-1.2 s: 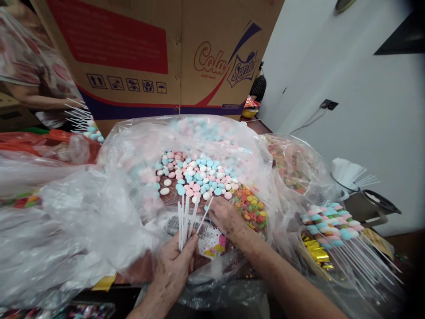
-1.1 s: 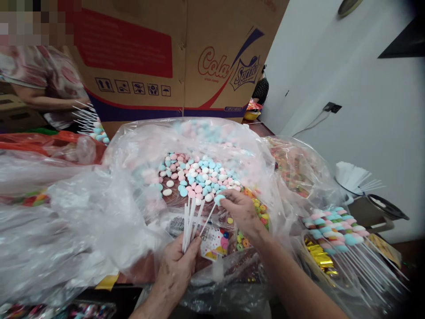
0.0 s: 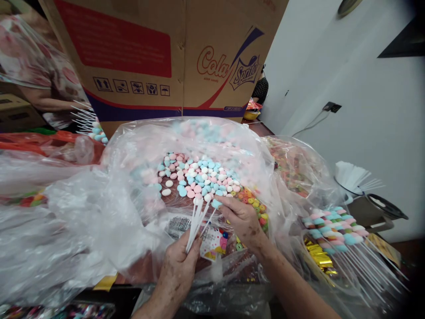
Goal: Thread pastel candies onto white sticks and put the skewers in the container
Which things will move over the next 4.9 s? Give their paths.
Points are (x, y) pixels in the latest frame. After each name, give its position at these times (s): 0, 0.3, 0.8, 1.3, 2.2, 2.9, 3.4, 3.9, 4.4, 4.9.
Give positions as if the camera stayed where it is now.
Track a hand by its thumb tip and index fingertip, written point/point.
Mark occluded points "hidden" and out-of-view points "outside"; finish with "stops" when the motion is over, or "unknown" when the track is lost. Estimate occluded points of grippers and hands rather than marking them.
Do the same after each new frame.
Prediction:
blue pastel candy: (216, 203) (210, 209) (204, 221) (205, 221) (205, 221) (207, 222) (212, 226) (212, 225) (214, 228) (206, 224)
green gummy ring: hidden hidden hidden hidden hidden hidden (225, 205) (222, 207) (220, 216) (210, 217)
left hand: (199, 239)/(204, 243) (197, 239)/(201, 233) (198, 238)/(199, 236) (200, 238)/(201, 235) (200, 238)/(200, 236) (201, 241)/(204, 236) (203, 241)/(210, 240) (202, 241)/(208, 239) (204, 242)/(210, 249) (199, 239)/(201, 245)
right hand: (220, 207)/(212, 198) (214, 216)/(203, 206) (241, 202)/(238, 207) (240, 213)/(241, 219) (250, 216)/(250, 224) (247, 214)/(246, 217) (228, 207)/(224, 204) (229, 210)/(221, 208) (222, 217)/(219, 215) (242, 198)/(236, 198)

